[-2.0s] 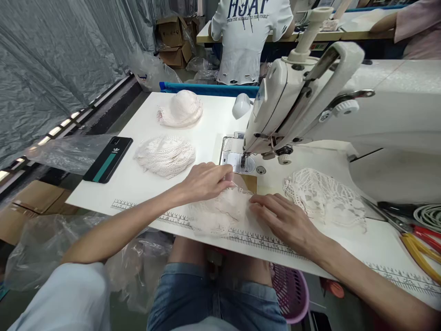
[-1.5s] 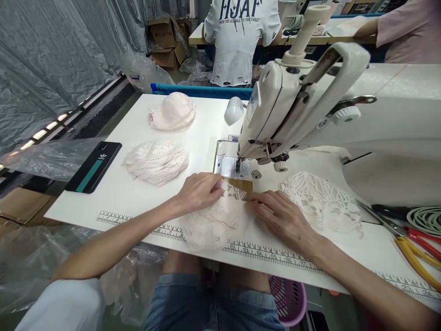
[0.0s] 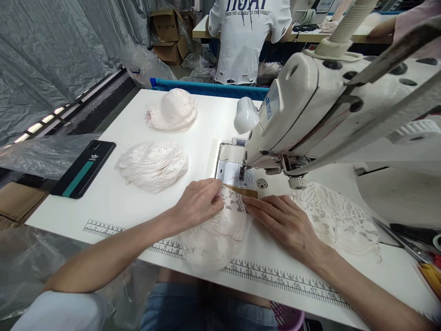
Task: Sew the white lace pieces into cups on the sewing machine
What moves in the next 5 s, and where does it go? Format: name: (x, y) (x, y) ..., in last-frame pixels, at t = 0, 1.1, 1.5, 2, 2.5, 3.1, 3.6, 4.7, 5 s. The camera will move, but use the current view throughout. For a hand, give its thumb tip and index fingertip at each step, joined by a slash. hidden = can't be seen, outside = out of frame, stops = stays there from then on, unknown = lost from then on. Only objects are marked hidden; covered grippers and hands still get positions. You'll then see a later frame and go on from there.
white lace and mesh cup: (217, 230) (230, 189) (229, 179) (218, 159) (218, 162) (217, 159) (213, 160) (227, 261) (243, 278)
right hand: (259, 210)/(246, 206) (246, 213)/(242, 203) (240, 211)/(239, 191) (241, 216)/(240, 193) (245, 215)/(242, 198) (245, 213)/(242, 196) (246, 206)/(243, 191) (228, 303)/(227, 274) (235, 231)/(238, 229)

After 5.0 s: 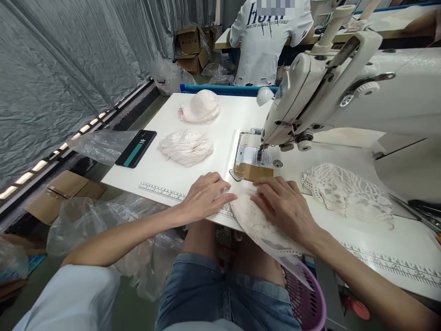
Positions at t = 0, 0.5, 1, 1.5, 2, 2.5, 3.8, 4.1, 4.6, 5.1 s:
white lace and mesh cup: (262, 225) (276, 217) (283, 210) (276, 197) (283, 187) (284, 171) (287, 161) (287, 160) (290, 158) (286, 157)
left hand: (238, 196)/(231, 190) (249, 192)/(249, 188) (260, 178)/(258, 182) (255, 163)/(256, 166) (255, 164)/(257, 170) (252, 156)/(262, 161) (258, 167)/(261, 173) (256, 168)/(266, 171) (253, 164)/(265, 167) (250, 161)/(262, 162)
right hand: (255, 193)/(257, 194) (260, 187)/(261, 177) (269, 174)/(270, 182) (263, 186)/(260, 177) (271, 180)/(265, 171) (277, 168)/(268, 159) (275, 178)/(268, 180) (275, 179)/(268, 182) (271, 176)/(269, 164) (269, 181)/(266, 168)

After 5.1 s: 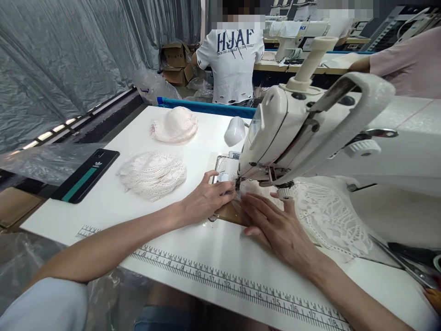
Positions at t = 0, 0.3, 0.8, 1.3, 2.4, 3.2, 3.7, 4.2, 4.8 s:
white lace and mesh cup: (263, 193) (263, 193) (268, 193) (253, 262) outside outside outside outside outside
left hand: (224, 195)/(238, 195) (224, 194)/(237, 195) (215, 191)/(235, 187) (238, 278)/(247, 243) outside outside outside outside outside
right hand: (244, 225)/(242, 205) (245, 227)/(242, 211) (244, 211)/(247, 197) (271, 259)/(263, 265) unknown

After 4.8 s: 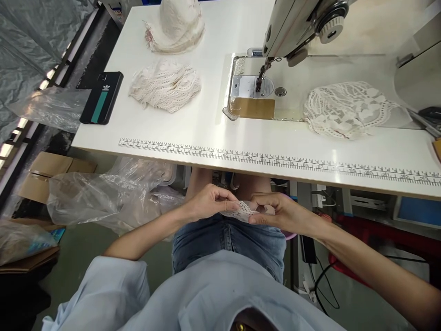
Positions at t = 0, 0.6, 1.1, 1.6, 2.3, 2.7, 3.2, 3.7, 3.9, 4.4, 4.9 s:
white lace and mesh cup: (241, 211) (244, 207) (241, 208) (242, 210) (242, 211) (242, 211) (240, 205) (237, 203) (235, 204) (239, 208) (241, 197)
left hand: (242, 206)/(241, 210) (244, 208)/(239, 204) (242, 204)/(240, 207) (241, 205)/(239, 207) (241, 207)/(238, 208) (242, 207)/(241, 205) (238, 198)/(238, 200) (232, 197)/(224, 197) (234, 199)/(222, 197) (239, 202)/(232, 202) (239, 190)/(235, 187)
right hand: (248, 219)/(255, 221) (247, 208)/(261, 213) (248, 209)/(246, 197) (248, 206)/(245, 208) (244, 204)/(247, 205) (243, 205)/(247, 207) (241, 207)/(246, 210) (242, 209)/(248, 215) (245, 213)/(253, 218) (245, 214)/(245, 209) (242, 194)/(252, 201)

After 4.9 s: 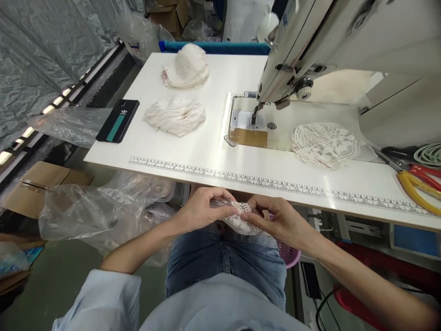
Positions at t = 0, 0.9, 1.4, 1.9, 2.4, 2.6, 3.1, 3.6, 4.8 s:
white lace and mesh cup: (241, 218) (232, 137) (239, 137) (239, 127) (237, 108) stops
left hand: (239, 211)/(235, 208) (253, 122)/(246, 124) (250, 128)/(250, 130) (248, 123)/(254, 123) (253, 127)/(252, 133) (254, 126)/(253, 131) (256, 127)/(252, 131) (254, 127)/(251, 132) (253, 126)/(256, 128)
right hand: (242, 215)/(250, 222) (269, 136)/(254, 136) (269, 138)/(254, 134) (269, 138)/(254, 129) (261, 143)/(258, 134) (262, 143)/(258, 133) (261, 142)/(256, 131) (260, 144)/(256, 132) (262, 142)/(255, 135)

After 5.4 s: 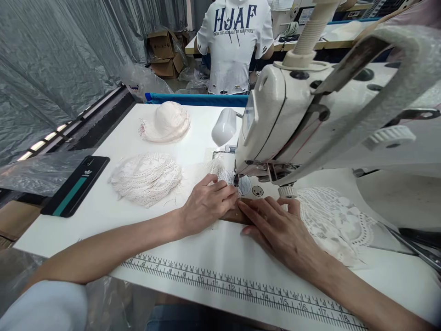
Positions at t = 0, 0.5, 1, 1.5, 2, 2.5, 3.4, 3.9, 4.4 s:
white lace and mesh cup: (214, 171) (213, 171) (217, 165) (209, 241) outside outside outside outside outside
stack of floral lace pieces: (332, 222) (332, 222) (332, 222) (332, 222) (332, 222) (332, 222) (332, 222) (310, 258) outside
left hand: (236, 201)/(238, 197) (237, 201)/(237, 197) (234, 183)/(227, 184) (234, 221)/(225, 221) outside outside outside outside outside/(221, 327)
right hand: (244, 223)/(239, 205) (243, 223)/(240, 205) (244, 220)/(239, 202) (237, 262)/(230, 213) outside outside unknown

